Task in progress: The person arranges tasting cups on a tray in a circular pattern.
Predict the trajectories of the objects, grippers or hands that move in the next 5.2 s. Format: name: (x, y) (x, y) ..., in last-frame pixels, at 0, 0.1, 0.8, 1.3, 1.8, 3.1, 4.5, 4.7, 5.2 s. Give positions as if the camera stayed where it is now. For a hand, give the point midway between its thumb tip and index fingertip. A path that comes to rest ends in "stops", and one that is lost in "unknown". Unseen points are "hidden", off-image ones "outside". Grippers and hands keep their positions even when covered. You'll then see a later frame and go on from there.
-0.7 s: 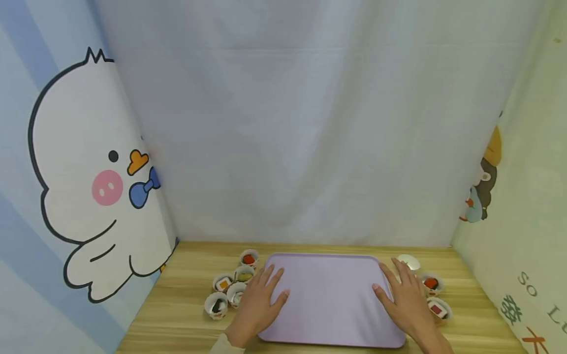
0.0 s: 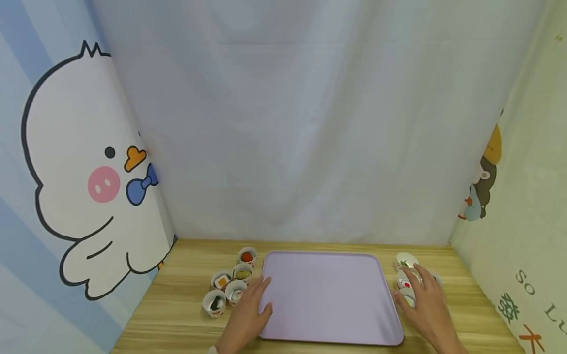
left hand: (268, 284) (266, 285) (260, 294) (256, 296) stops
right hand: (388, 274) (391, 275) (402, 279) (415, 278) (427, 283) (421, 299) (418, 297) (419, 295) (428, 296)

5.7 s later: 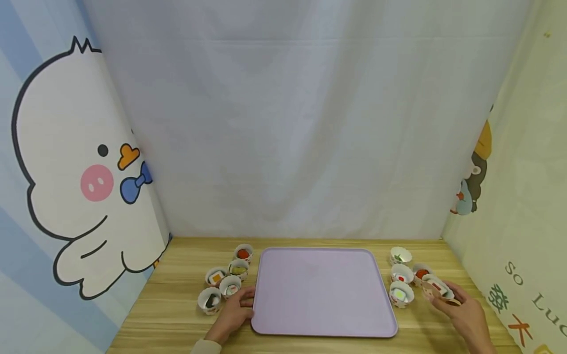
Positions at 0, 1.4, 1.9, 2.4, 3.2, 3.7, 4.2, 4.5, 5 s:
small cup with red and white block: (436, 289) (392, 255) (365, 250) (349, 250) (326, 250) (320, 251) (320, 253) (319, 253) (316, 252)
right hand: (423, 280) (381, 249) (356, 244) (340, 246) (319, 245) (314, 247) stops

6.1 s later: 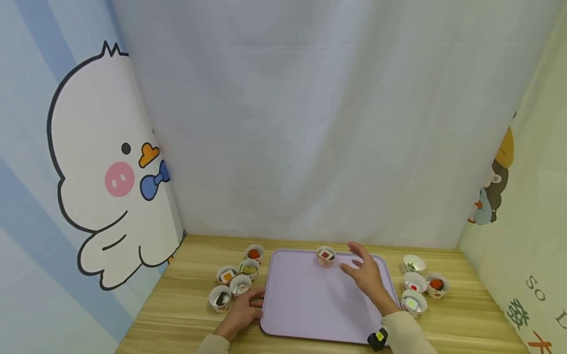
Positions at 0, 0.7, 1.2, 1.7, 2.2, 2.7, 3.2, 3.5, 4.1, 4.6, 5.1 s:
right hand: (337, 249) (363, 252) (386, 256) (411, 268) (421, 282) (420, 291) (410, 298) (404, 298) stops

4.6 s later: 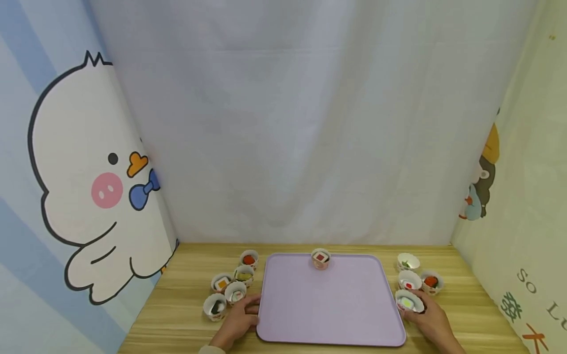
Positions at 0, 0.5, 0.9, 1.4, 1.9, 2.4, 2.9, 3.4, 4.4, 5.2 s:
small cup with pale green block: (409, 303) (413, 303) (417, 295) (414, 283) (390, 271) (368, 264) (354, 263) (346, 262) (340, 263) (340, 263)
right hand: (396, 295) (399, 293) (403, 287) (400, 276) (377, 264) (358, 258) (345, 257) (339, 257) (335, 257) (343, 251)

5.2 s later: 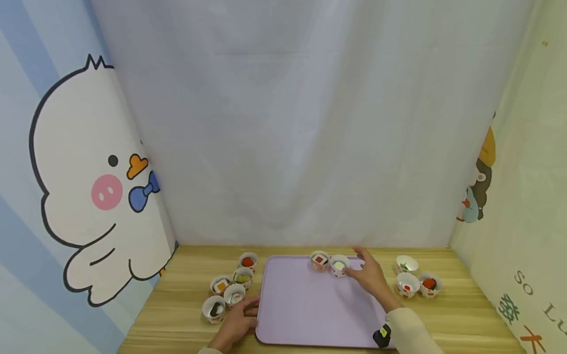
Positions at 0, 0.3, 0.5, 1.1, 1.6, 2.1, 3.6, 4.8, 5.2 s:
right hand: (342, 253) (349, 250) (355, 249) (381, 246) (406, 249) (425, 257) (417, 275) (417, 275) (422, 271)

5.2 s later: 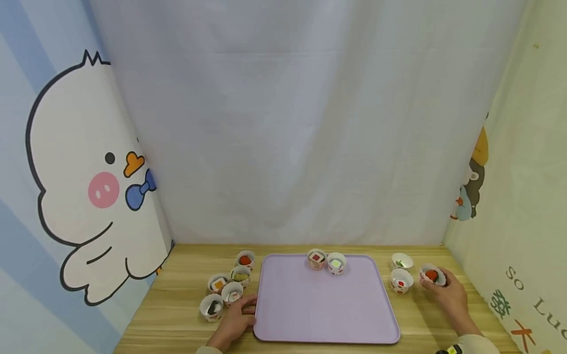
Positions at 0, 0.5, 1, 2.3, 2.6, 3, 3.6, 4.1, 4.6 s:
small cup with strawberry: (431, 276) (435, 270) (427, 262) (369, 268) (360, 270) (356, 274) (353, 277) stops
right hand: (417, 268) (419, 260) (411, 254) (357, 260) (349, 263) (345, 268) (344, 271) (344, 265) (349, 261)

